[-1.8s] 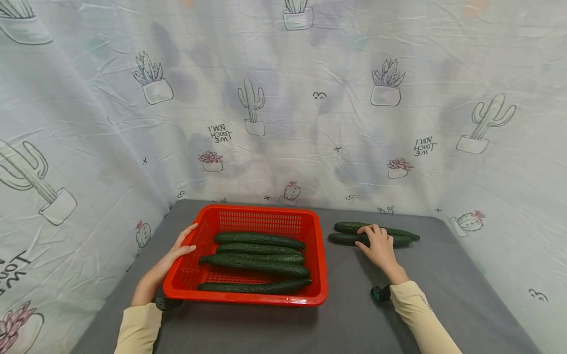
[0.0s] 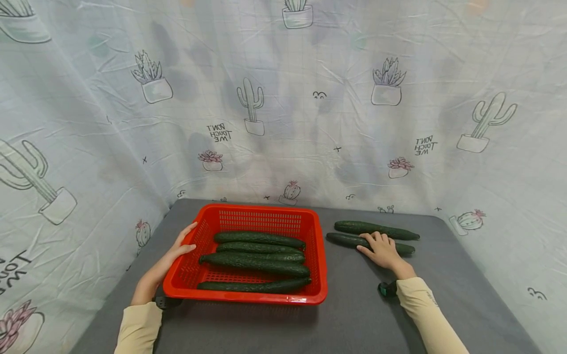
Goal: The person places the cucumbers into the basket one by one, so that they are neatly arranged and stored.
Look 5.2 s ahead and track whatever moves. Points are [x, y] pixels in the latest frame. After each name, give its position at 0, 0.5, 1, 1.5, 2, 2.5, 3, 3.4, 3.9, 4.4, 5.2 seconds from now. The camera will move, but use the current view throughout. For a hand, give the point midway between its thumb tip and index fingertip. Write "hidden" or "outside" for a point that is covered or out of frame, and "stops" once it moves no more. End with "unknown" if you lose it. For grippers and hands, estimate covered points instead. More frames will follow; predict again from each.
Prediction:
dark green cucumber: [370, 244] [372, 244] [372, 243] [373, 236] [373, 228] [360, 219] [341, 215] [322, 215] [310, 212] [294, 215] [274, 223]
right hand: [358, 243] [357, 244] [357, 242] [359, 234] [356, 226] [344, 217] [325, 215] [306, 215] [293, 212] [276, 214] [258, 223]

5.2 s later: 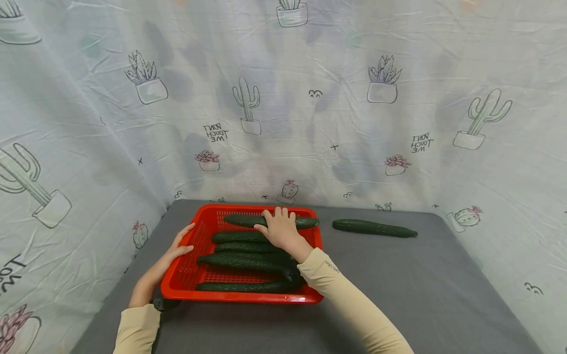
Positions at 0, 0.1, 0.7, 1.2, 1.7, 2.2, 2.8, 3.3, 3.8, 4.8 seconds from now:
dark green cucumber: [271, 222] [270, 223] [260, 234] [258, 240] [259, 244] stops
right hand: [255, 223] [254, 225] [248, 236] [244, 243] [244, 244] [246, 241] [250, 233] [263, 224] [279, 216] [323, 209]

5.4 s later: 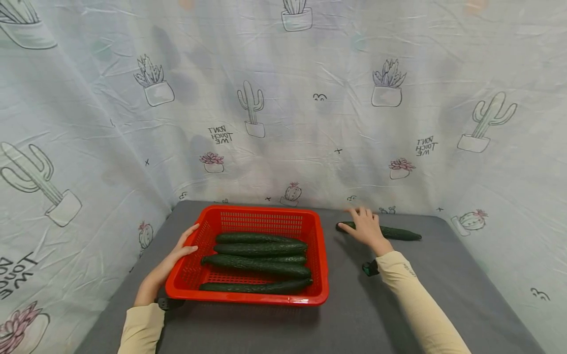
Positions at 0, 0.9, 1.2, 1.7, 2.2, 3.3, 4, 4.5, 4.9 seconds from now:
dark green cucumber: [378, 231] [378, 231] [378, 231] [378, 231] [379, 232] [378, 221] [376, 213] [367, 210] [359, 209]
right hand: [340, 219] [350, 226] [352, 227] [352, 227] [351, 226] [350, 217] [344, 208] [335, 205] [324, 205]

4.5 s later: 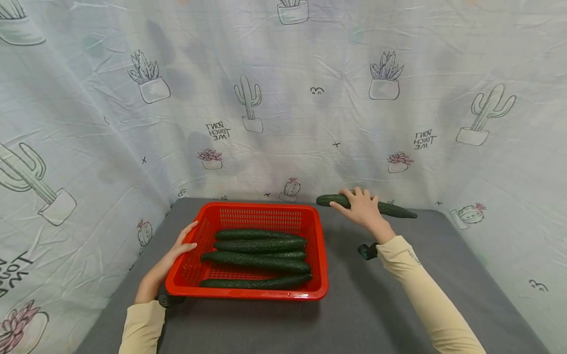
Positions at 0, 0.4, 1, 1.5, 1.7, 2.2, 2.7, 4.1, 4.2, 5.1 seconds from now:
dark green cucumber: [366, 205] [358, 204] [341, 209] [321, 214] [312, 216] [293, 223] [273, 230] [261, 239] stops
right hand: [333, 201] [323, 201] [303, 208] [282, 213] [274, 215] [253, 224] [237, 231] [223, 242] [223, 243] [230, 250]

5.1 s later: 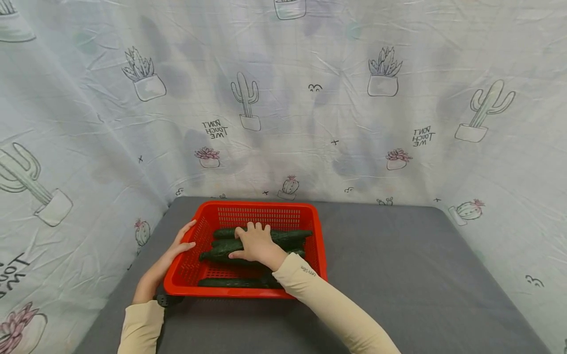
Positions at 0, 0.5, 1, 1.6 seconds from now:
dark green cucumber: [260, 241] [260, 244] [260, 247] [258, 261]
right hand: [228, 250] [237, 250] [249, 251] [266, 254]

